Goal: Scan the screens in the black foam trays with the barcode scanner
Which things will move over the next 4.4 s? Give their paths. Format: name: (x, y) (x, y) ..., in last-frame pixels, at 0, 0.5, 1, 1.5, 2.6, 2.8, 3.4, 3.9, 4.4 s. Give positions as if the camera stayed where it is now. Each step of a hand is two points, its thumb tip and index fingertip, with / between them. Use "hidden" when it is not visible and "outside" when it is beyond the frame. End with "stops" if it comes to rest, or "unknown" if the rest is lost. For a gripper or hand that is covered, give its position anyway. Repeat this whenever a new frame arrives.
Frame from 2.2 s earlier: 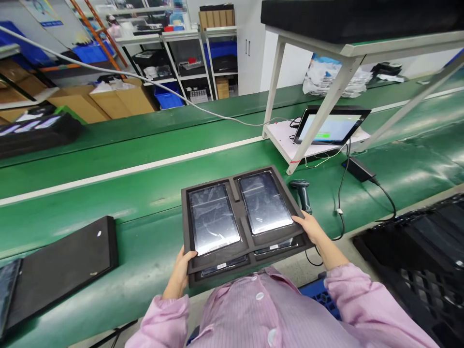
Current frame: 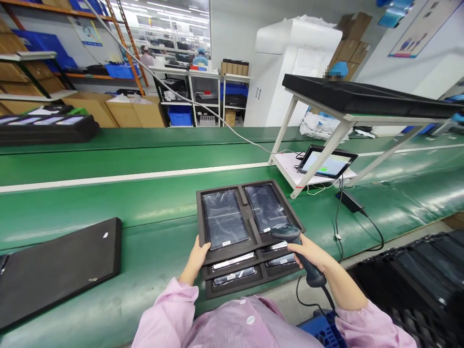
black handheld barcode scanner: (301, 253) (254, 271) (257, 281) (261, 295) (310, 275) (309, 275) (310, 277) (317, 292) (274, 310)
right hand: (288, 246)/(289, 239) (239, 263)/(243, 255) (240, 277)/(245, 266) (247, 290)/(251, 278) (299, 268)/(300, 259) (297, 268)/(298, 260) (299, 271)/(299, 262) (306, 286)/(306, 275) (266, 310)/(265, 293)

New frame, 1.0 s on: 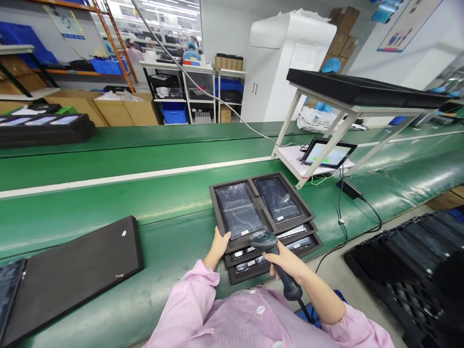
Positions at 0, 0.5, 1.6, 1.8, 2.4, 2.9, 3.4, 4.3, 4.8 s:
black handheld barcode scanner: (278, 262) (283, 274) (327, 252) (326, 253) (327, 254) (333, 267) (298, 285) (294, 291) (326, 227)
right hand: (266, 258)/(266, 249) (272, 270)/(272, 260) (316, 247)/(314, 240) (314, 247)/(312, 241) (316, 250)/(314, 243) (322, 263)/(320, 255) (291, 285)/(286, 272) (288, 287)/(282, 271) (321, 226)/(320, 224)

